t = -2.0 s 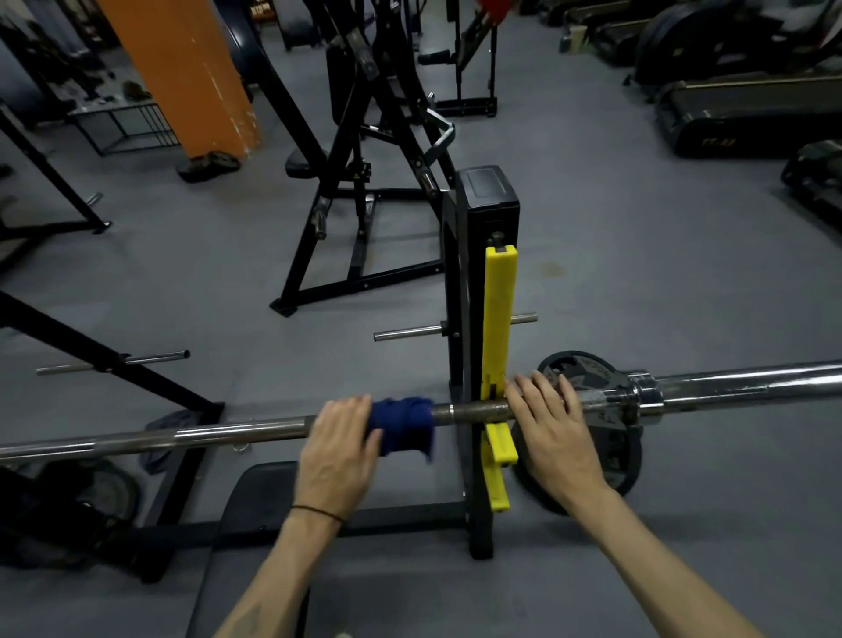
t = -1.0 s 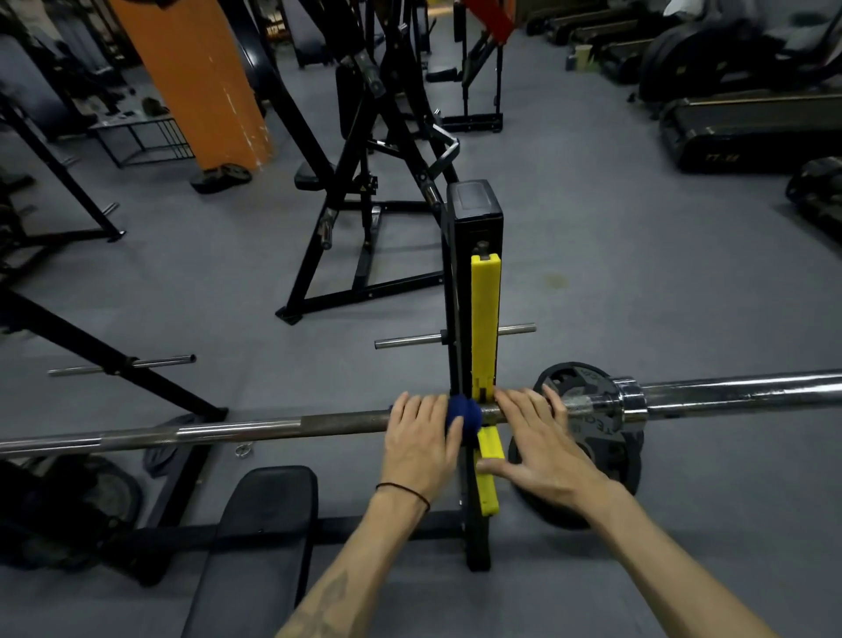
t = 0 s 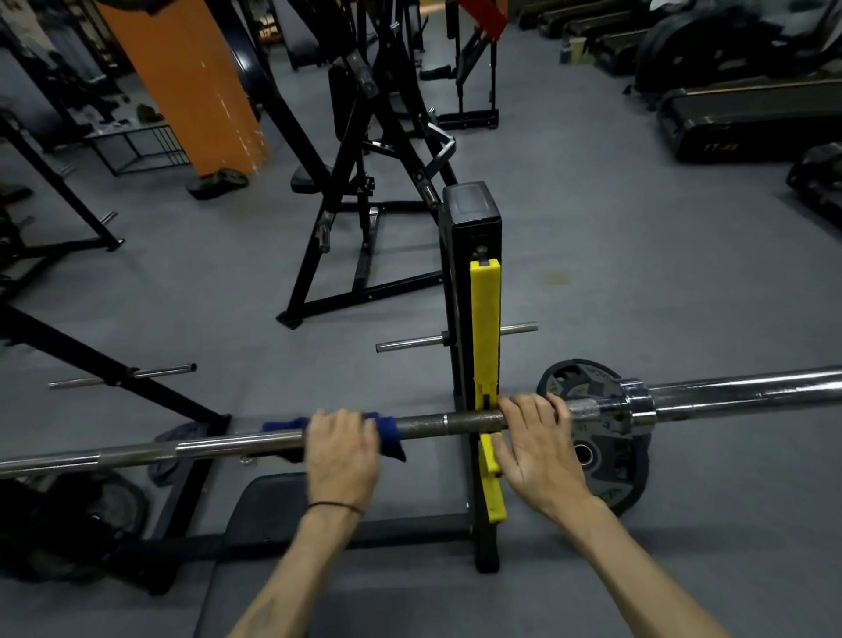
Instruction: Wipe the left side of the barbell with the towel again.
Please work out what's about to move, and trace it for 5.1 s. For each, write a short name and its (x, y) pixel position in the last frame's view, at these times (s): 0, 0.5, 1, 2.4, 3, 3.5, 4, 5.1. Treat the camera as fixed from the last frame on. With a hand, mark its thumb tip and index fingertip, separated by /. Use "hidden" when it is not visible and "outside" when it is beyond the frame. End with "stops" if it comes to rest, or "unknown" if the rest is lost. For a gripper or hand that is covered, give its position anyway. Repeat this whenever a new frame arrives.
blue towel: (342, 435) (324, 442) (344, 441) (280, 445) (309, 447) (310, 444) (349, 439) (375, 438)
left hand: (363, 419)/(364, 432) (309, 435)/(300, 438) (319, 434)/(310, 435) (306, 422)/(304, 430) (332, 426)/(329, 425) (294, 432)/(289, 429) (352, 431)/(343, 415) (363, 432)/(354, 420)
right hand: (496, 432)/(501, 405) (466, 448)/(467, 411) (435, 462)/(427, 404) (428, 447)/(418, 422) (424, 449)/(416, 424) (420, 447)/(414, 421) (420, 442)/(414, 423) (401, 428)/(416, 416)

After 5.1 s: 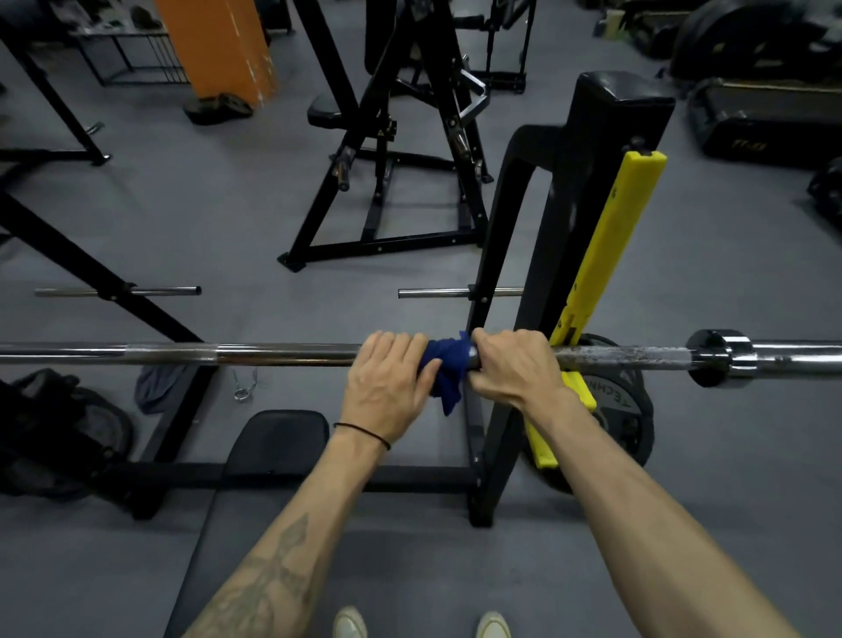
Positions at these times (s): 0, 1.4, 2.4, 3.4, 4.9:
blue towel: (441, 364) (368, 371) (438, 362) (299, 377) (252, 375)
left hand: (430, 355)/(416, 344) (346, 369)/(335, 341) (428, 380)/(421, 337) (325, 342)/(312, 354) (292, 351)/(290, 342)
right hand: (465, 358)/(482, 348) (456, 378)/(471, 349) (449, 361)/(469, 347) (426, 381)/(422, 338) (392, 363)/(415, 353)

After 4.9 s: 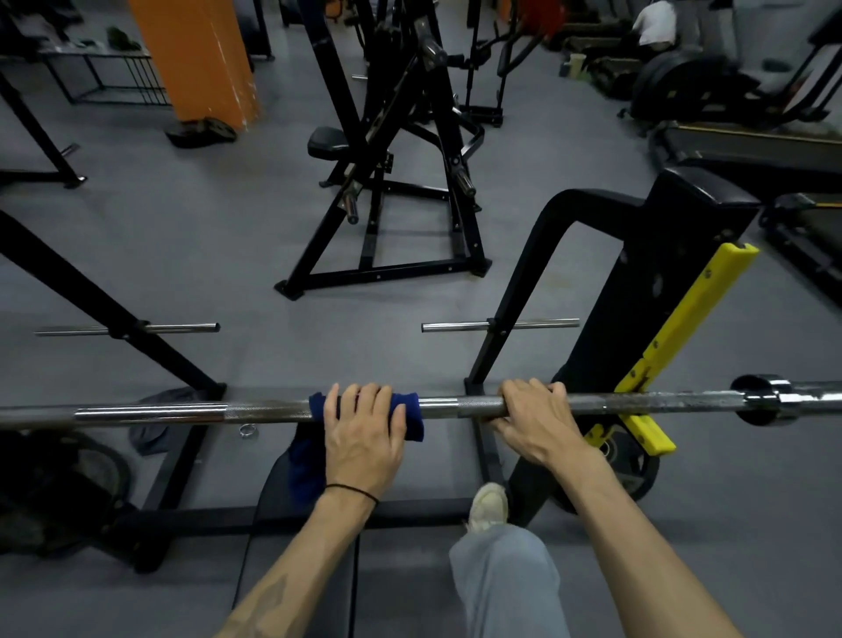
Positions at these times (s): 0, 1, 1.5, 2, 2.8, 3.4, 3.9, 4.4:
blue towel: (355, 428) (445, 408) (435, 403) (361, 402) (429, 395) (389, 413) (427, 405) (392, 412)
left hand: (395, 404)/(384, 393) (452, 407)/(445, 390) (471, 417)/(469, 384) (449, 412)/(420, 383) (431, 402)/(422, 390) (391, 408)/(375, 372) (454, 417)/(452, 391) (448, 400)/(442, 400)
right hand: (483, 411)/(501, 400) (496, 427)/(496, 409) (487, 419)/(485, 403) (482, 413)/(481, 402) (483, 411)/(485, 400) (476, 411)/(484, 398) (466, 413)/(482, 406) (472, 437)/(471, 394)

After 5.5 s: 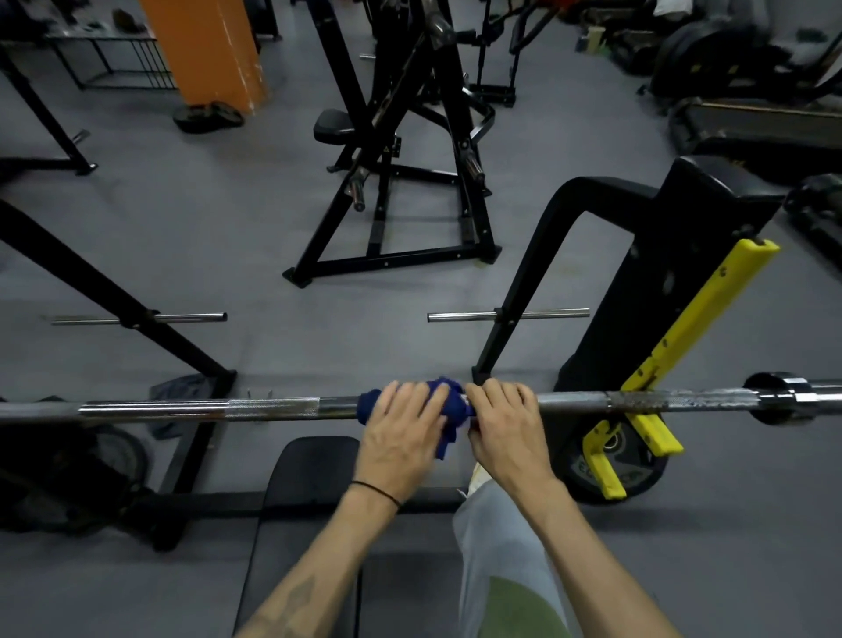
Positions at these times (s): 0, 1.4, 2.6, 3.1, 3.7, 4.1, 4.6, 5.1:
blue towel: (424, 409) (249, 411) (320, 409) (209, 405) (288, 406) (178, 407) (184, 419) (283, 414)
left hand: (435, 413)/(433, 387) (297, 393)/(293, 402) (372, 396)/(372, 406) (276, 396)/(282, 404) (339, 401)/(341, 408) (225, 398)/(227, 397) (222, 399)/(220, 397) (313, 400)/(307, 391)
right hand: (477, 423)/(469, 395) (428, 425)/(431, 404) (433, 423)/(444, 412) (408, 421)/(415, 400) (394, 441)/(398, 419) (385, 425)/(391, 409) (353, 422)/(371, 379) (354, 406)/(379, 393)

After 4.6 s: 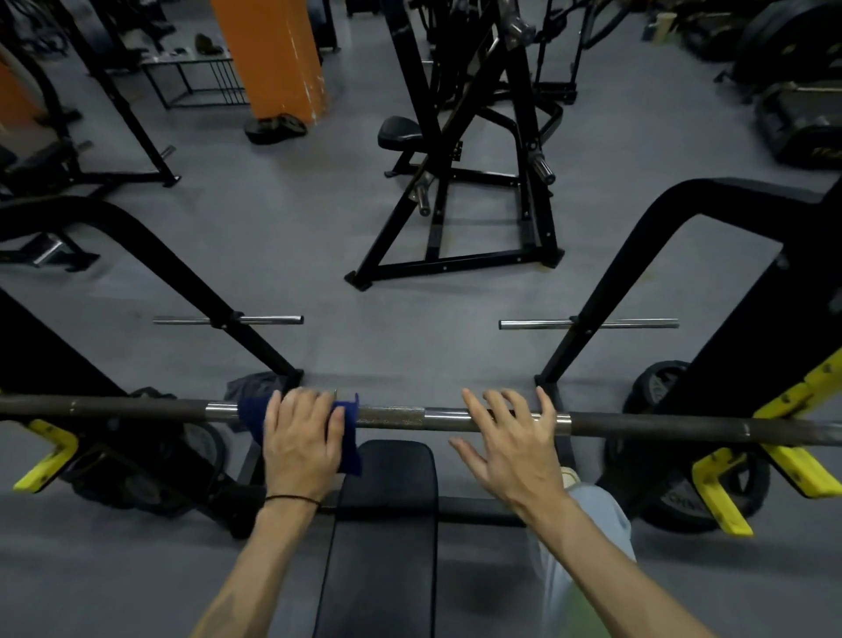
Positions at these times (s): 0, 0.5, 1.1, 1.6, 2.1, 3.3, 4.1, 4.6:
blue towel: (300, 422) (390, 422) (327, 415) (372, 427) (378, 422) (323, 421) (407, 425) (395, 420)
left hand: (335, 405)/(328, 402) (420, 411)/(411, 401) (354, 401)/(353, 411) (375, 404)/(371, 411) (376, 408)/(373, 400) (342, 404)/(335, 399) (444, 422)/(441, 405) (434, 412)/(431, 403)
right hand: (459, 434)/(475, 391) (462, 419)/(483, 406) (463, 419)/(482, 415) (467, 429)/(477, 416) (468, 431)/(483, 407) (483, 424)/(493, 417) (475, 435)/(485, 417) (471, 438)/(471, 414)

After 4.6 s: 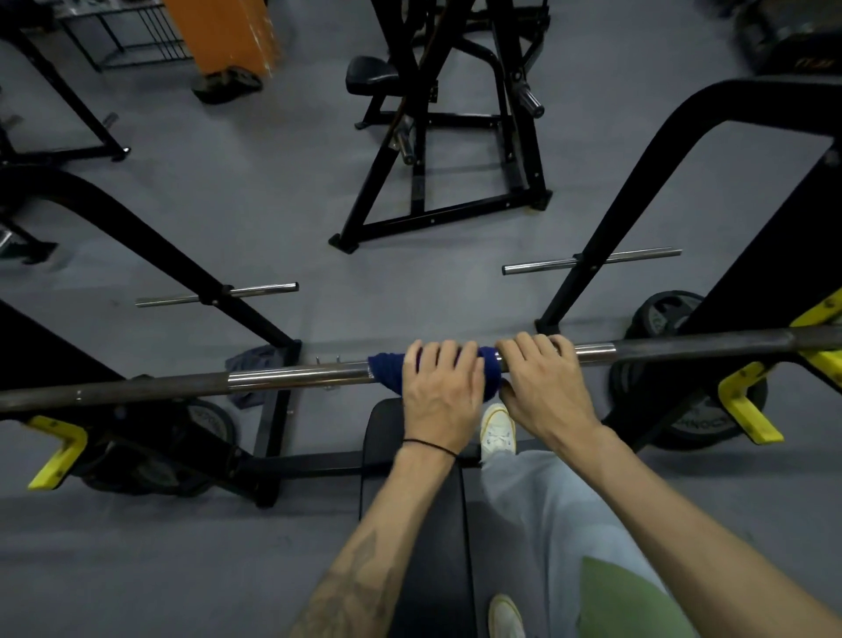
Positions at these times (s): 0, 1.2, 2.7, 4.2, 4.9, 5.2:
blue towel: (432, 371) (423, 373) (442, 377) (367, 379) (381, 378) (300, 384)
left hand: (473, 357)/(465, 349) (418, 366)/(414, 351) (447, 357)/(432, 341) (431, 355)/(428, 365) (402, 369)/(391, 362) (305, 357)/(306, 375)
right hand: (508, 380)/(507, 355) (506, 357)/(516, 359) (510, 378)/(512, 360) (459, 390)/(445, 348) (466, 382)/(454, 353) (466, 380)/(457, 360)

